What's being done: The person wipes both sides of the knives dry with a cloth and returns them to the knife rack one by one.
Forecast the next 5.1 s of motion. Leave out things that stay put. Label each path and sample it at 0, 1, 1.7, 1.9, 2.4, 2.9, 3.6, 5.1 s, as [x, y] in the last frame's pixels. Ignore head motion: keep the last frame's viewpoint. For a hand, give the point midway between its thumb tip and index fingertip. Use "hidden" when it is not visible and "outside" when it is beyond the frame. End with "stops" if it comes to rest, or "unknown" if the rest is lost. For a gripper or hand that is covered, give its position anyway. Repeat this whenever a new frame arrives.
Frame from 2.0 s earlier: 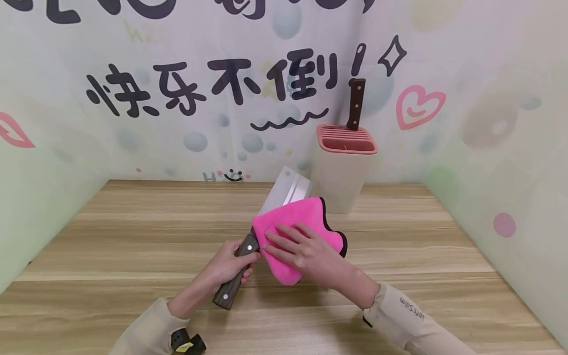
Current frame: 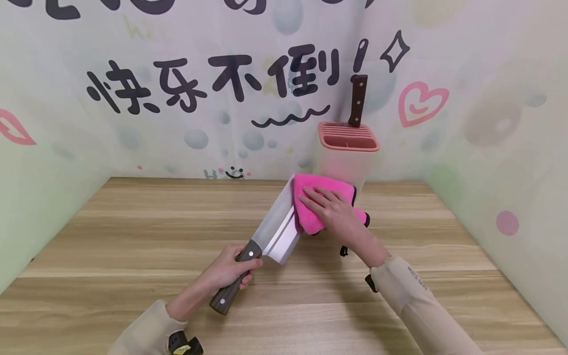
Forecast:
pink cloth with black trim: [327, 203] [321, 205] [303, 223] [299, 225] [295, 227] [300, 218] [317, 202] [306, 223]
right hand: [307, 206] [300, 209] [282, 230] [278, 235] [275, 240] [281, 228] [299, 204] [284, 228]

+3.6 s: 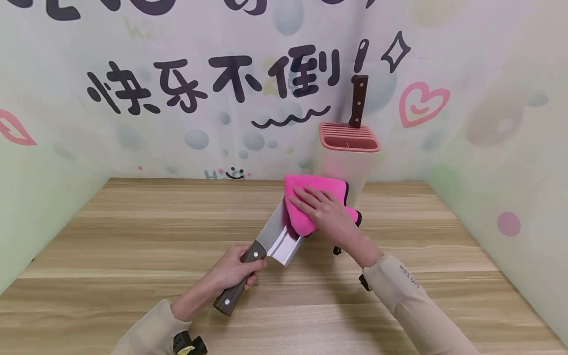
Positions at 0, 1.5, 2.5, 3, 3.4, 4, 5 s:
steel cleaver with dark wooden handle: [269, 237] [265, 233] [263, 229] [264, 230] [265, 232] [267, 231] [267, 223]
pink cloth with black trim: [318, 203] [306, 224] [303, 226] [316, 214] [326, 204] [331, 203] [306, 219]
left hand: [266, 264] [264, 259] [265, 255] [265, 257] [265, 258] [265, 259] [264, 235]
right hand: [299, 205] [285, 229] [284, 237] [297, 217] [307, 208] [312, 205] [285, 220]

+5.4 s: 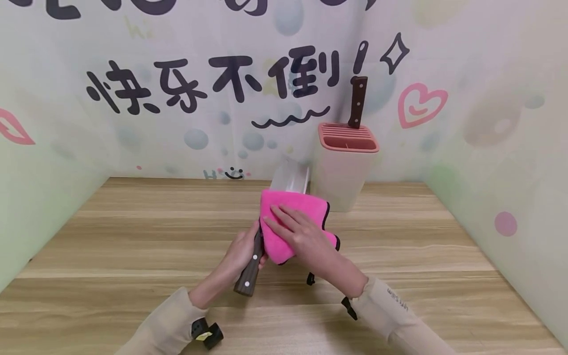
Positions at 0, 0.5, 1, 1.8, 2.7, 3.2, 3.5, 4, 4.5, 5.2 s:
steel cleaver with dark wooden handle: [269, 217] [267, 209] [264, 203] [262, 198] [263, 200] [265, 202] [266, 201] [272, 199] [269, 201] [264, 202]
pink cloth with black trim: [296, 224] [289, 231] [289, 243] [289, 265] [292, 255] [295, 237] [294, 230] [299, 224] [294, 231] [293, 251]
left hand: [262, 232] [260, 223] [257, 212] [256, 211] [257, 213] [260, 213] [260, 215] [263, 221] [259, 221] [258, 218]
right hand: [273, 229] [267, 235] [268, 255] [269, 287] [268, 268] [271, 245] [273, 235] [279, 224] [273, 237] [269, 266]

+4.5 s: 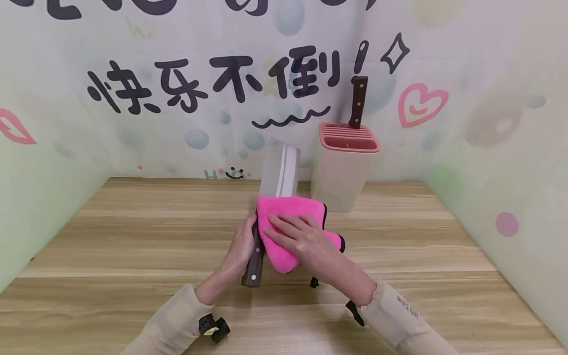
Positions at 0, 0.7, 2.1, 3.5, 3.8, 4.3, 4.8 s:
pink cloth with black trim: [295, 231] [294, 251] [294, 265] [301, 228] [300, 230] [296, 238] [291, 255]
right hand: [274, 237] [270, 266] [272, 279] [279, 229] [278, 232] [271, 247] [267, 269]

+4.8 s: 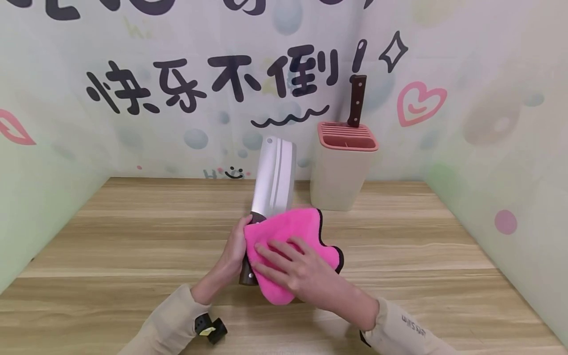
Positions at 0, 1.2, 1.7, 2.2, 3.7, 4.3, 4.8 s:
steel cleaver with dark wooden handle: [264, 202] [260, 197] [261, 197] [263, 197] [252, 199] [262, 200] [262, 198]
pink cloth with black trim: [290, 253] [287, 274] [287, 272] [291, 267] [306, 254] [299, 245] [296, 246]
left hand: [257, 220] [256, 213] [257, 213] [257, 214] [265, 225] [264, 215] [263, 208]
right hand: [266, 268] [266, 295] [266, 291] [268, 280] [280, 260] [276, 245] [270, 253]

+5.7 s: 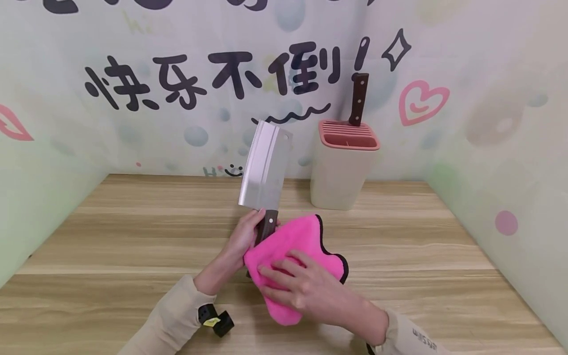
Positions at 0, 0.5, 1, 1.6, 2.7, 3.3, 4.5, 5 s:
pink cloth with black trim: [294, 267] [292, 270] [296, 259] [302, 237] [306, 228] [305, 237] [294, 268] [291, 270]
right hand: [271, 287] [267, 287] [267, 271] [274, 249] [281, 232] [280, 241] [271, 282] [267, 286]

